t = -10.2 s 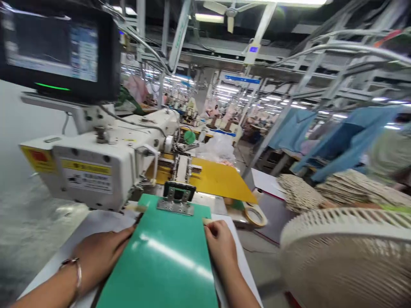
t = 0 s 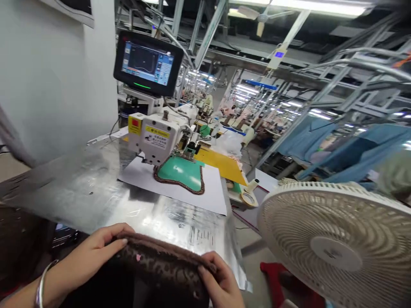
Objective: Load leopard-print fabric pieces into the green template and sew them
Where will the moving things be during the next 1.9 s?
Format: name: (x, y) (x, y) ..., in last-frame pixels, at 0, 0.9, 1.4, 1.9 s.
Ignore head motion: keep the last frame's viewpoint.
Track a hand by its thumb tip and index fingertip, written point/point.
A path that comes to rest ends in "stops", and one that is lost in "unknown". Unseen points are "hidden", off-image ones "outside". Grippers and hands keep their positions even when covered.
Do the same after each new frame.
leopard-print fabric piece: (164, 269) (162, 248) (165, 242) (164, 239)
left hand: (135, 236)/(137, 245) (142, 215)/(140, 221) (144, 209)/(144, 212) (145, 203)/(145, 206)
right hand: (203, 260)/(203, 267) (202, 233)/(197, 241) (203, 223)/(200, 232) (203, 231)/(198, 232)

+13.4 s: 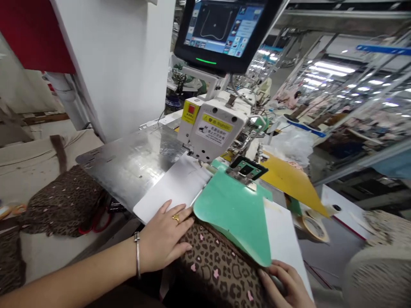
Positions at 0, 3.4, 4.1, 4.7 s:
leopard-print fabric piece: (220, 265) (219, 233) stops
left hand: (185, 241)/(193, 221) (165, 215)/(174, 212) (174, 233)/(183, 218) (171, 227)/(186, 212)

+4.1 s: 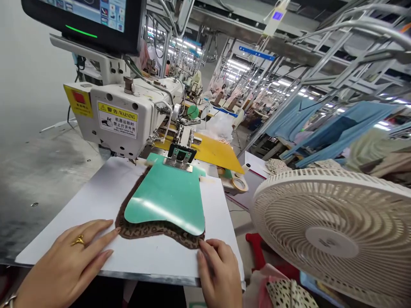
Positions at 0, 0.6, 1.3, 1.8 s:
left hand: (107, 254)/(119, 231) (103, 248)/(115, 224) (96, 250)/(105, 242) (95, 247)/(107, 240)
right hand: (202, 254)/(199, 243) (206, 253)/(206, 243) (212, 256)/(210, 253) (212, 257)/(208, 257)

